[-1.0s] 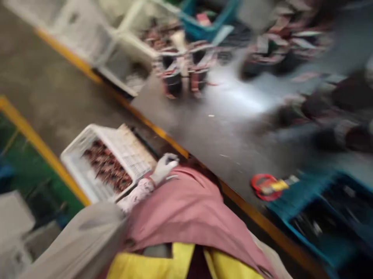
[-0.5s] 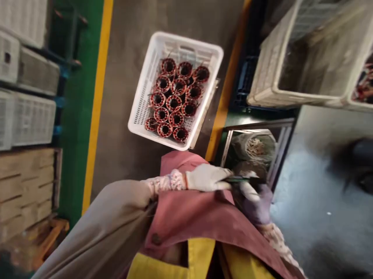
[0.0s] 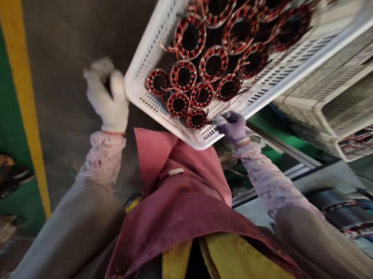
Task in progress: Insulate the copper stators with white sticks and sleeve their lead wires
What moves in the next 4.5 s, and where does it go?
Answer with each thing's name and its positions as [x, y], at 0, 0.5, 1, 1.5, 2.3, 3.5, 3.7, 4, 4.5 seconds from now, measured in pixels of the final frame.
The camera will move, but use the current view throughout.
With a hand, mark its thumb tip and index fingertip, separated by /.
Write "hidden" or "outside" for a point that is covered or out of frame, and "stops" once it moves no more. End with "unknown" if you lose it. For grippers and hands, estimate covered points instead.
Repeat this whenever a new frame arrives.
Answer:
white plastic crate of copper stators: [239, 50] [218, 59] [215, 51] [220, 39] [228, 26] [228, 28] [228, 27] [226, 29] [231, 30]
dark green marker pen: [220, 120] [205, 121] [199, 106] [186, 103] hidden [218, 92] [230, 64] [224, 68] [243, 85]
left hand: [113, 75]/[107, 67] [141, 55]/[136, 48] [145, 53]/[143, 51] [148, 55]/[149, 55] [144, 58]/[142, 58] [140, 54]/[139, 55] [138, 54]/[139, 55] [138, 53]/[139, 54] [138, 56]/[135, 55]
right hand: [216, 115]/[226, 119] [199, 121]/[202, 122] [190, 106]/[196, 109] [180, 103]/[185, 105] unknown

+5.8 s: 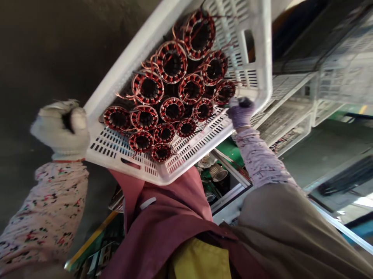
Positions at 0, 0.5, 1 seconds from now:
dark green marker pen: [240, 102] [232, 91] [251, 75]
right hand: [226, 98]/[230, 102] [225, 92]/[229, 94] [237, 71]/[242, 76]

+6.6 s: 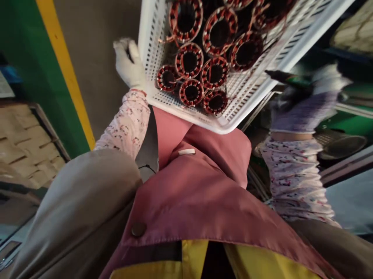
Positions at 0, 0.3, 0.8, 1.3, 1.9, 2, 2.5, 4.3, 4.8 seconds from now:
white plastic crate of copper stators: [227, 43] [232, 34] [239, 1] outside [232, 8] [234, 8] outside [295, 57] [217, 35]
dark green marker pen: [290, 79] [240, 125] [236, 134] [230, 123] [228, 118] [231, 115] [238, 106] hidden hidden
left hand: [128, 46]/[131, 51] [146, 40]/[143, 33] [152, 57]/[153, 53] [148, 68]/[150, 66] [144, 77]/[145, 77] [143, 77]/[144, 77] [139, 77]/[140, 76] unknown
right hand: [322, 71]/[307, 90] [253, 121]/[246, 134] [248, 134]/[239, 139] [241, 118]/[235, 127] [234, 112]/[236, 119] [236, 108]/[238, 116] [249, 92]/[249, 105] unknown

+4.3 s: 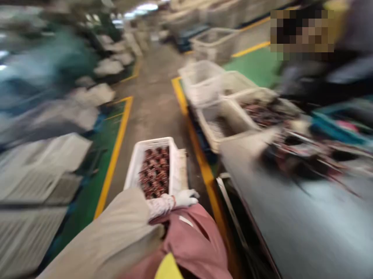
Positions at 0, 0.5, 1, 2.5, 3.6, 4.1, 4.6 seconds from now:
white plastic crate of copper stators: [153, 170] [145, 175] [158, 176] [156, 134] [154, 101] [157, 91] [159, 82]

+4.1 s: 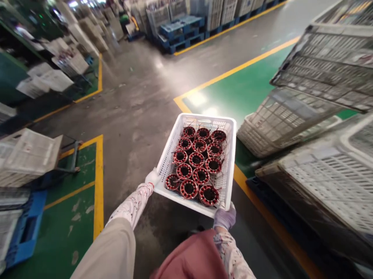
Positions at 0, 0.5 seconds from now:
white plastic crate of copper stators: [196, 164] [184, 126]
right hand: [222, 201]/[228, 201] [182, 157]/[186, 157]

